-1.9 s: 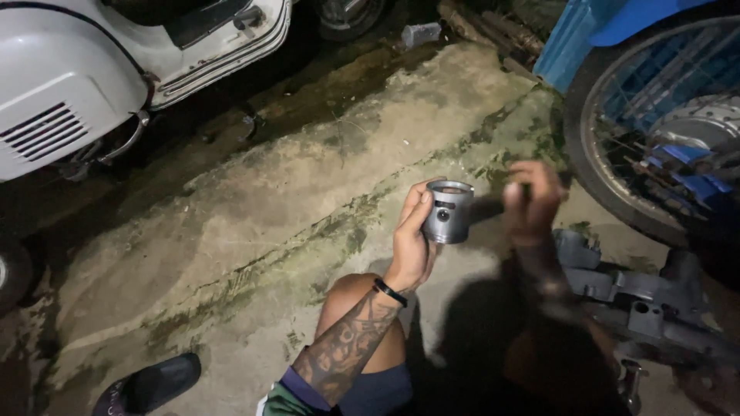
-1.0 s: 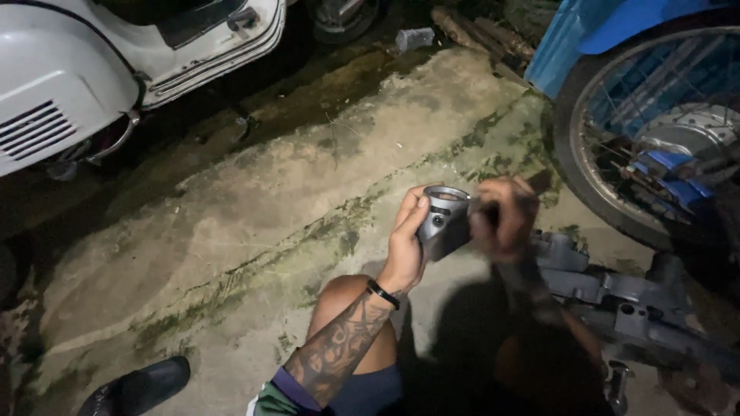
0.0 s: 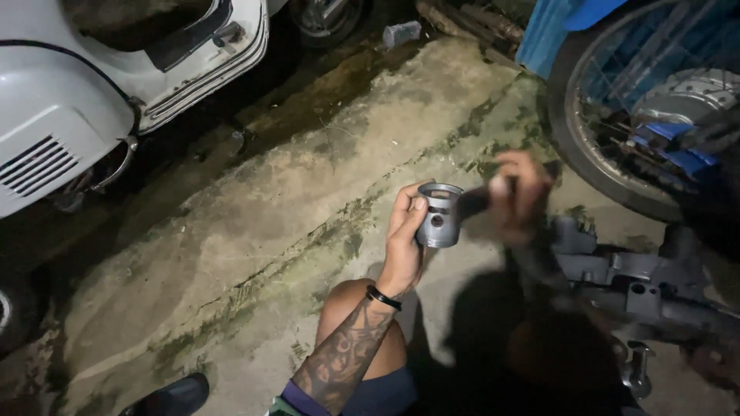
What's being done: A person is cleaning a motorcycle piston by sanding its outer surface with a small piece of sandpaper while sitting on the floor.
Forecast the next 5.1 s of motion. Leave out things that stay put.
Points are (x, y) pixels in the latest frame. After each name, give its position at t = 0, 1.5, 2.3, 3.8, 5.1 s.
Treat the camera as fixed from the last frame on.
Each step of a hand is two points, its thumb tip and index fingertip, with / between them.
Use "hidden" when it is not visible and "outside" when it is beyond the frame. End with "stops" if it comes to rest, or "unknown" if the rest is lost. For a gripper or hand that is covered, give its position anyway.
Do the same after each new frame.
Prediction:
silver metal piston: (438, 215) (432, 206) (424, 209) stops
long dark flat file: (506, 188) (483, 207) (497, 193) (492, 195) (506, 193)
left hand: (420, 197)/(429, 183) (411, 193)/(420, 183) (393, 191)/(413, 186) (386, 192)/(408, 193) (390, 190)/(407, 193)
right hand: (490, 181)/(494, 180) (453, 206)/(471, 190) (472, 192)/(477, 178) (470, 189)/(479, 196) (483, 193)/(491, 189)

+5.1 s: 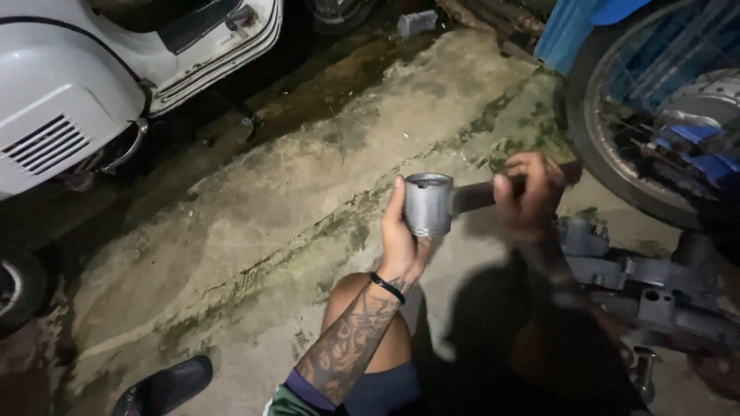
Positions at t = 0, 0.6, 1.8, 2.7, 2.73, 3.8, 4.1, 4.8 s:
long dark flat file: (516, 186) (516, 188) (498, 198) (484, 211) (495, 201) (493, 204) (493, 204) (592, 125)
right hand: (492, 186)/(501, 183) (470, 200)/(483, 188) (469, 200)/(481, 183) (452, 215)/(469, 198) (465, 203)/(481, 191) (473, 196)/(482, 190) (470, 197)/(481, 192) (605, 121)/(595, 126)

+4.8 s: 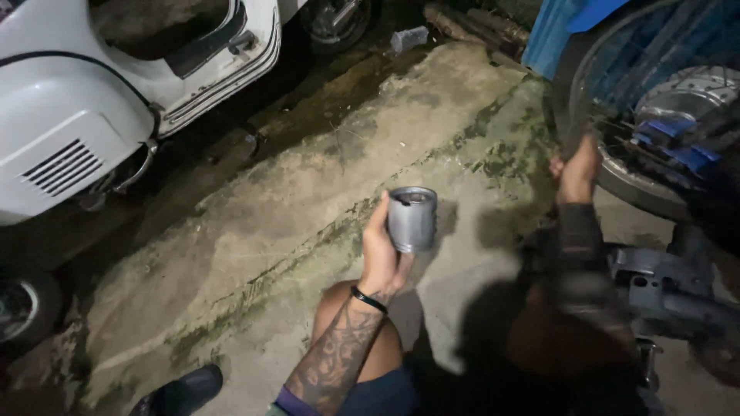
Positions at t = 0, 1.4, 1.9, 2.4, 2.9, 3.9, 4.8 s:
silver metal piston: (412, 218) (323, 406) outside (405, 326) (539, 278) (516, 253) (499, 254)
long dark flat file: (573, 127) hidden hidden hidden (688, 270) (617, 282) (591, 270)
left hand: (382, 192)/(404, 195) outside/(334, 344) outside (390, 385)/(387, 281) (559, 360)/(529, 200) (526, 306)/(505, 197) (514, 302)/(497, 205)

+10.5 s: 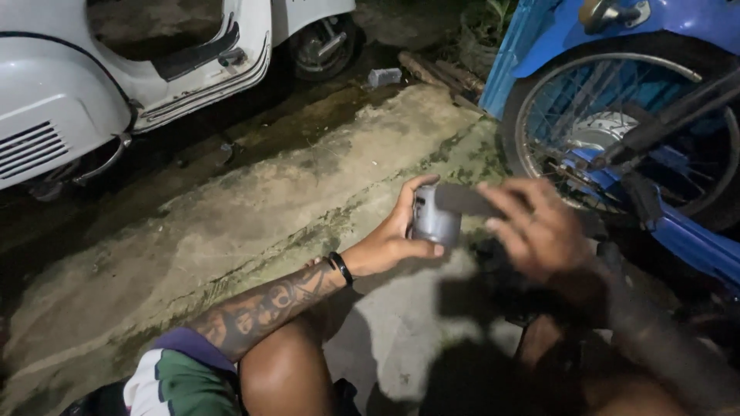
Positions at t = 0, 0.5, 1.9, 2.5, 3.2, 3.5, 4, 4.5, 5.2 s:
silver metal piston: (436, 216) (432, 215) (423, 219) (429, 218) (445, 237) (442, 238) (439, 233) (435, 228) (447, 234)
long dark flat file: (515, 209) (491, 226) (483, 215) (491, 204) (519, 191) (512, 196) (509, 202) (518, 212) (545, 190)
left hand: (443, 252)/(436, 175) (414, 210)/(436, 172) (406, 187)/(439, 205) (419, 205)/(435, 186) (431, 246)/(459, 205) (430, 248)/(460, 209) (433, 248)/(455, 206) (436, 243)/(451, 205) (440, 241)/(452, 206)
right hand: (487, 226)/(480, 192) (475, 239)/(461, 215) (466, 231)/(444, 227) (465, 229)/(450, 220) (508, 222)/(488, 194) (499, 229)/(480, 202) (504, 223)/(481, 195) (512, 236)/(491, 206) (526, 207)/(507, 184)

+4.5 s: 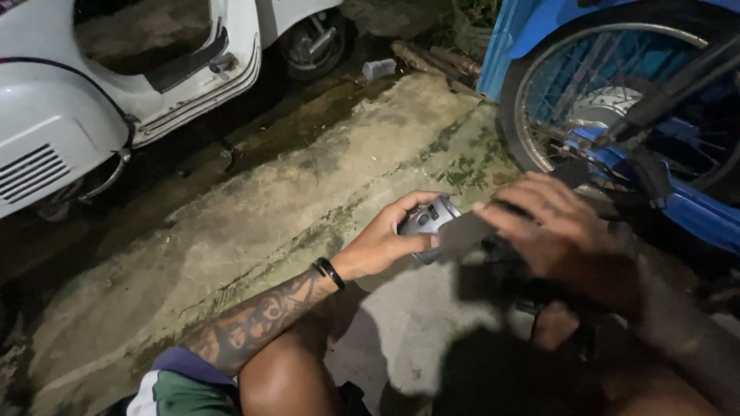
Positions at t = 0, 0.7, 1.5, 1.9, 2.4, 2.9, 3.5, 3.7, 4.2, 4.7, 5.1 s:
silver metal piston: (429, 228) (442, 233) (437, 229) (442, 232) (438, 225) (436, 222) (455, 225) (482, 212) (497, 180) (497, 183) (513, 181)
long dark flat file: (513, 206) (539, 182) (516, 204) (533, 185) (513, 207) (492, 246) (498, 236) (529, 223) (539, 192) (537, 194) (554, 196)
left hand: (430, 243)/(444, 203) (434, 241)/(446, 204) (429, 245)/(443, 201) (432, 242)/(444, 201) (428, 247)/(441, 200) (429, 221)/(441, 204) (424, 203)/(425, 181) (328, 224)/(323, 208) (302, 287)/(315, 284) (307, 279)/(318, 280) (301, 282)/(315, 288)
right hand: (509, 231)/(484, 202) (521, 201)/(500, 178) (503, 229)/(481, 203) (516, 207)/(493, 183) (498, 228)/(477, 207) (498, 240)/(475, 206) (503, 230)/(490, 187) (536, 222)/(525, 177) (550, 192)/(543, 150) (544, 192)/(541, 155) (564, 192)/(561, 155)

